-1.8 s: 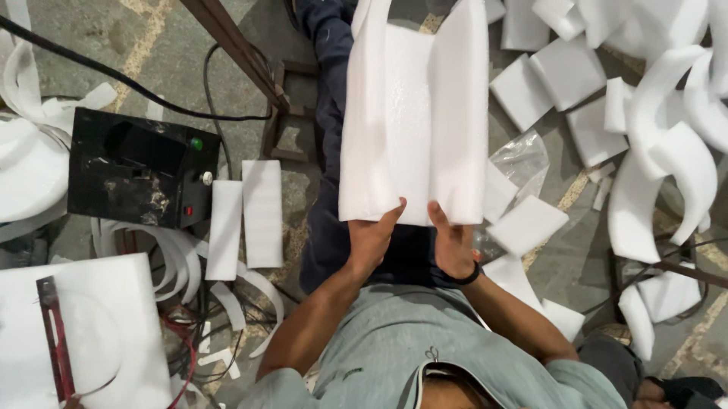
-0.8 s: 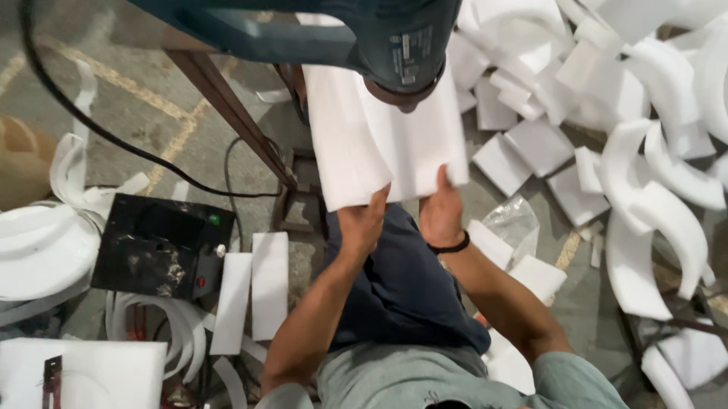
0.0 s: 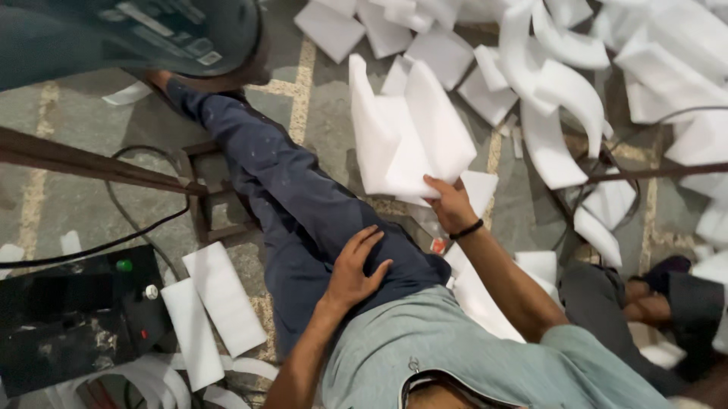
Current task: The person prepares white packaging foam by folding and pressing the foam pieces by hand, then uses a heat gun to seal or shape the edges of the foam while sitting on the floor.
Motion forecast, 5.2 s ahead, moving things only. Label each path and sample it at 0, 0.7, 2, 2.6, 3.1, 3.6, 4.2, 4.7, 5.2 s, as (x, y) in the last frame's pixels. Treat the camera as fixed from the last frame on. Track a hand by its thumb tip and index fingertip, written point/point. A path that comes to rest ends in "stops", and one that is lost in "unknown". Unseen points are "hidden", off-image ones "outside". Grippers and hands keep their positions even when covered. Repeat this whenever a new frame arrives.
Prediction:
U-shaped white foam assembly: (409, 131) (436, 127) hidden hidden hidden hidden hidden hidden hidden
rectangular white foam sheet: (547, 143) (547, 143) (559, 152) (566, 160) (445, 232) (373, 296) (388, 321) (337, 232) (301, 250)
left hand: (388, 262)/(380, 233) (386, 265)/(381, 243) (382, 268)/(380, 247) (403, 261)/(401, 236) (389, 249)/(385, 222) (311, 320)/(300, 289) (340, 336)/(346, 277) (351, 261)/(306, 231) (254, 287)/(216, 263)
right hand: (427, 177)/(431, 163) (454, 177)/(464, 159) (524, 198)/(524, 141) (574, 170)/(603, 178) (404, 286)/(399, 270) (449, 258)/(422, 225) (423, 273)/(387, 250) (350, 265)/(353, 207) (493, 236)/(511, 202)

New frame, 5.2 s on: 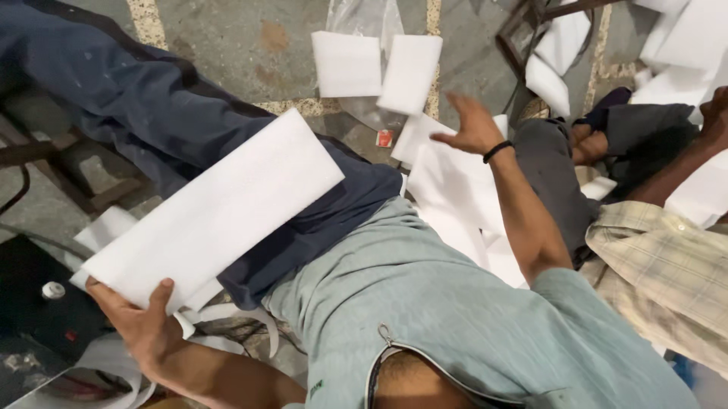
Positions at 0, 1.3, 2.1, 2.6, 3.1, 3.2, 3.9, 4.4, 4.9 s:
rectangular white foam sheet: (210, 216) (314, 200) (136, 289) (243, 225) (255, 227) (254, 229) (160, 167) (203, 195) (160, 188)
curved white foam side piece: (455, 187) (288, 148) (481, 96) (289, 221) (289, 216) (286, 218) (195, 139) (191, 198) (160, 148)
left hand: (165, 277)/(100, 264) (214, 188)/(170, 180) (115, 157)/(70, 136) (124, 161)/(86, 147) (164, 176)/(107, 165) (162, 176)/(103, 165) outside (70, 111)/outside (57, 173)/outside
right hand: (429, 136)/(445, 90) (321, 222)/(256, 140) (346, 46)/(281, 10) (196, 98)/(165, 70) (201, 88)/(159, 45) (194, 89)/(152, 43) outside (24, 2)/outside (254, 167)/(207, 84)

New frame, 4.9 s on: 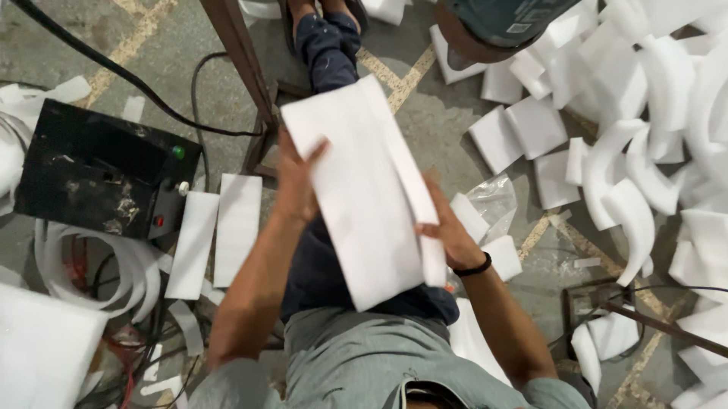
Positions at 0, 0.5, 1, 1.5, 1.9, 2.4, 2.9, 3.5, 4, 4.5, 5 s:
rectangular white foam sheet: (355, 195) (369, 145) (395, 140) (395, 127) (388, 91) (384, 5) (365, 39) (342, 187) (361, 151) (396, 102) (383, 149)
curved white foam side piece: (409, 182) (426, 136) (442, 150) (446, 136) (438, 113) (442, 63) (424, 60) (404, 179) (423, 157) (450, 115) (431, 156)
left hand: (335, 150)/(303, 121) (377, 213)/(313, 163) (386, 209)/(338, 147) (392, 194)/(349, 125) (392, 162)/(342, 99) (379, 31)/outside (380, 109)/(324, 41) (331, 198)/(338, 173) (358, 170)/(323, 126) (374, 72)/outside (379, 147)/(332, 71)
right hand: (413, 228)/(423, 168) (424, 198)/(427, 139) (443, 205)/(440, 152) (436, 192)/(447, 151) (444, 156)/(441, 126) (456, 24)/(428, 8) (434, 101)/(435, 70) (390, 179)/(398, 123) (413, 141)/(410, 104) (450, 43)/(420, 35) (428, 116)/(427, 89)

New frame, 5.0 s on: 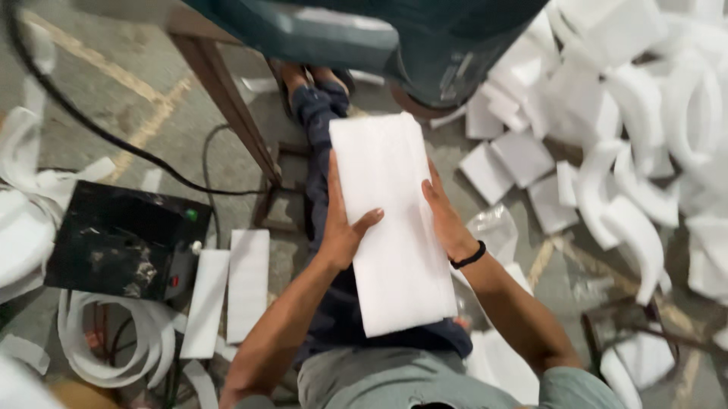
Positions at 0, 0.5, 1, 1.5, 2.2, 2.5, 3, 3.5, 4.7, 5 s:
rectangular white foam sheet: (384, 225) (396, 221) (410, 225) (477, 242) (499, 234) (499, 234) (499, 234) (454, 228) (454, 277) (415, 282)
curved white foam side piece: (432, 218) (409, 218) (414, 214) (457, 230) (432, 215) (436, 228) (442, 247) (447, 263) (493, 265) (446, 272)
curved white foam side piece: hidden (492, 367) (494, 386) (581, 351) (518, 297) (534, 315) (460, 269) (394, 277) (398, 278) (352, 270)
left hand: (382, 215)/(335, 152) (362, 259)/(351, 229) (378, 261)/(367, 237) (432, 295)/(390, 240) (461, 300)/(452, 268) (451, 297)/(444, 234) (411, 264)/(395, 231) (362, 245)/(337, 222) (398, 243)/(370, 187) (357, 239)/(344, 191)
right hand: (425, 184)/(423, 158) (532, 315)/(550, 299) (483, 358)/(499, 337) (604, 345)/(603, 324) (512, 313)/(531, 297) (541, 314)/(546, 313) (472, 285)/(480, 262) (406, 217)/(415, 191) (474, 255)/(478, 227) (430, 262)/(458, 219)

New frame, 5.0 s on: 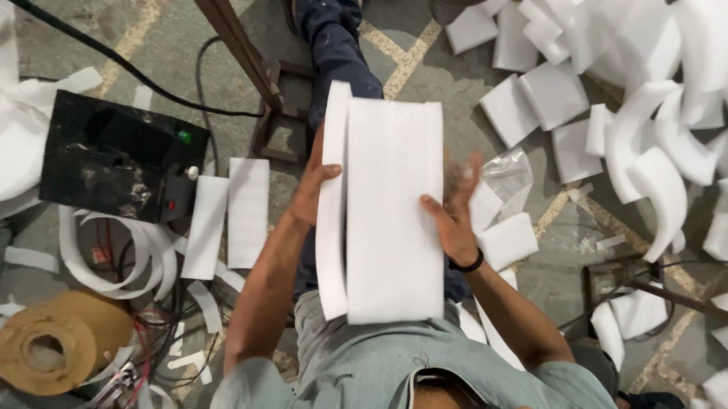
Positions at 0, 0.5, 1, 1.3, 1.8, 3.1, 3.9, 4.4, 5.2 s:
rectangular white foam sheet: (392, 211) (353, 213) (353, 228) (366, 241) (525, 230) (462, 188) (452, 243) (562, 224) (413, 227)
curved white foam side piece: (436, 211) (418, 205) (434, 230) (454, 240) (513, 260) (507, 188) (517, 234) (457, 238) (390, 243)
curved white foam side piece: (332, 202) (322, 208) (344, 220) (368, 235) (402, 236) (401, 179) (411, 230) (548, 177) (488, 151)
left hand: (342, 171)/(332, 116) (323, 173)/(314, 129) (346, 159)/(323, 116) (389, 183)/(366, 121) (429, 206)/(424, 132) (391, 60)/(425, 12) (433, 173)/(425, 106) (398, 278)/(349, 191) (390, 154)/(380, 93)
right hand: (421, 201)/(458, 156) (384, 140)/(396, 99) (368, 160)/(392, 130) (417, 136)/(432, 129) (470, 132)/(485, 137) (489, 21)/(488, 28) (476, 85)/(492, 115) (706, 172)/(674, 144) (536, 182)/(537, 141)

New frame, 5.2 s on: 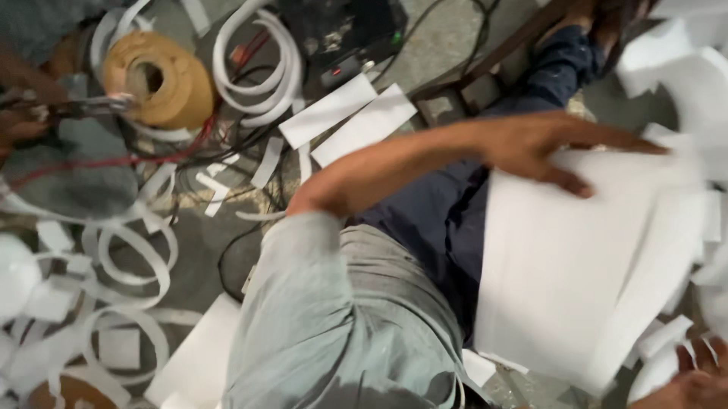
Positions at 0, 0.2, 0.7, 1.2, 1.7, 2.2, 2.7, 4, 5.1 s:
rectangular white foam sheet: (574, 261) (556, 233) (518, 237) (523, 243) (521, 243) (530, 237) (532, 213) (505, 194) (576, 161)
curved white foam side piece: (495, 256) (481, 204) (466, 222) (477, 215) (474, 213) (482, 206) (484, 182) (463, 166) (534, 128)
curved white foam side piece: (660, 267) (633, 255) (582, 277) (573, 279) (571, 281) (591, 279) (596, 254) (552, 227) (632, 201)
left hand: (588, 193)/(653, 143) (610, 173)/(680, 148) (584, 191)/(635, 162) (598, 190)/(627, 173) (596, 198)/(636, 179) (628, 162)/(662, 156) (670, 109)/(682, 106) (485, 185)/(483, 126) (571, 134)/(579, 66)
right hand: (660, 326)/(677, 299) (600, 287)/(636, 262) (624, 222)/(657, 191) (641, 209)/(654, 193) (635, 210)/(655, 185) (708, 179)/(672, 145) (697, 126)/(685, 110) (581, 198)/(595, 170) (714, 166)/(676, 133)

